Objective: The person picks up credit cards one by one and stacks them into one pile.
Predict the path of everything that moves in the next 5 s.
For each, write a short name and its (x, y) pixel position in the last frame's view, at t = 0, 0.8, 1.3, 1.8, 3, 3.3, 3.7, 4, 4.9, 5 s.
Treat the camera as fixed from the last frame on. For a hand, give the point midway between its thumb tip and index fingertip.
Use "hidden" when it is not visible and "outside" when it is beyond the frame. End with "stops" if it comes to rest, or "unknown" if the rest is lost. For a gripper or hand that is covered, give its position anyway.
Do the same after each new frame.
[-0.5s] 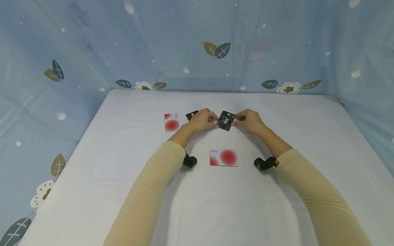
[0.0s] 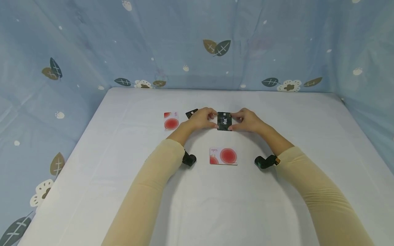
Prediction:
right hand: (230, 122) (229, 124) (228, 125) (227, 126) (230, 125) (231, 124) (231, 124) (230, 124) (233, 128) (232, 130)

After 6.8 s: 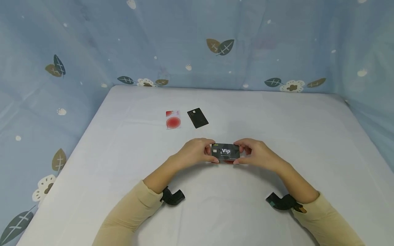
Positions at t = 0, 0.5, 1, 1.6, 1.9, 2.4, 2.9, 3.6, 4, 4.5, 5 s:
left hand: (216, 154) (215, 156) (214, 157) (215, 157) (215, 157) (214, 155) (205, 136) (194, 124) (191, 118) (188, 114) (191, 113)
right hand: (233, 155) (232, 157) (232, 158) (233, 158) (233, 158) (232, 157) (231, 151) (219, 139) (210, 135) (201, 129) (199, 124)

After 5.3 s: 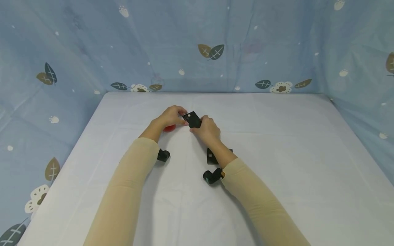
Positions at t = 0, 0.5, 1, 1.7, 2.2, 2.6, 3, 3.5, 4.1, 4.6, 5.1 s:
plain black chip card: (193, 120) (191, 122) (191, 125) (189, 131) (189, 131) (189, 131) (189, 130) (189, 128) (193, 130) (197, 132) (202, 135)
left hand: (185, 118) (185, 119) (183, 123) (183, 130) (182, 132) (182, 131) (182, 129) (182, 128) (184, 131) (189, 133) (193, 137)
right hand: (194, 126) (195, 126) (195, 128) (195, 132) (195, 133) (194, 134) (194, 133) (195, 131) (200, 132) (205, 135) (210, 137)

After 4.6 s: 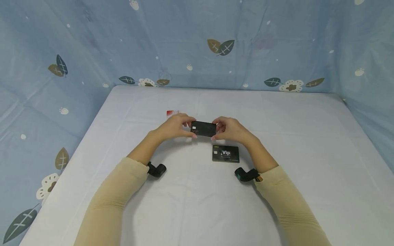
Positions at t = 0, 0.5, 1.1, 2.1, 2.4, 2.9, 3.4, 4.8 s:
plain black chip card: (203, 128) (208, 131) (216, 137) (225, 147) (225, 149) (225, 152) stops
left hand: (195, 129) (199, 133) (207, 140) (216, 151) (215, 153) stops
right hand: (211, 131) (217, 133) (225, 140) (234, 150) (233, 152) (233, 155) stops

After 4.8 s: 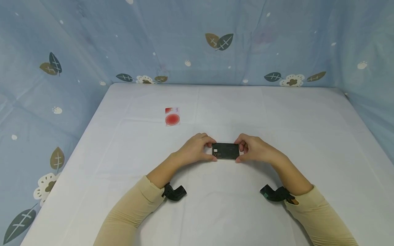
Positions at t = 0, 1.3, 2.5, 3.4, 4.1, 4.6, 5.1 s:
left hand: (215, 153) (209, 150) (183, 131) (165, 116) (164, 112) (165, 115) (164, 116)
right hand: (235, 154) (233, 148) (211, 139) (184, 128) (174, 118) stops

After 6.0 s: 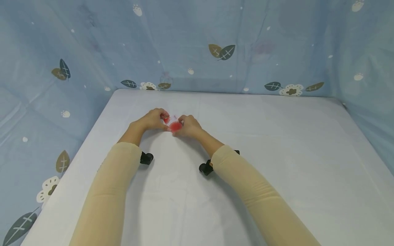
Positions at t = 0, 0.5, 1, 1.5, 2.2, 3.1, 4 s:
white card with red circle: (173, 124) (174, 125) (173, 129) (174, 129) (174, 127) (177, 125) (188, 130)
left hand: (167, 123) (168, 123) (167, 126) (165, 127) (164, 126) (168, 126) (179, 133)
right hand: (174, 127) (176, 130) (177, 131) (178, 131) (178, 129) (183, 127) (195, 133)

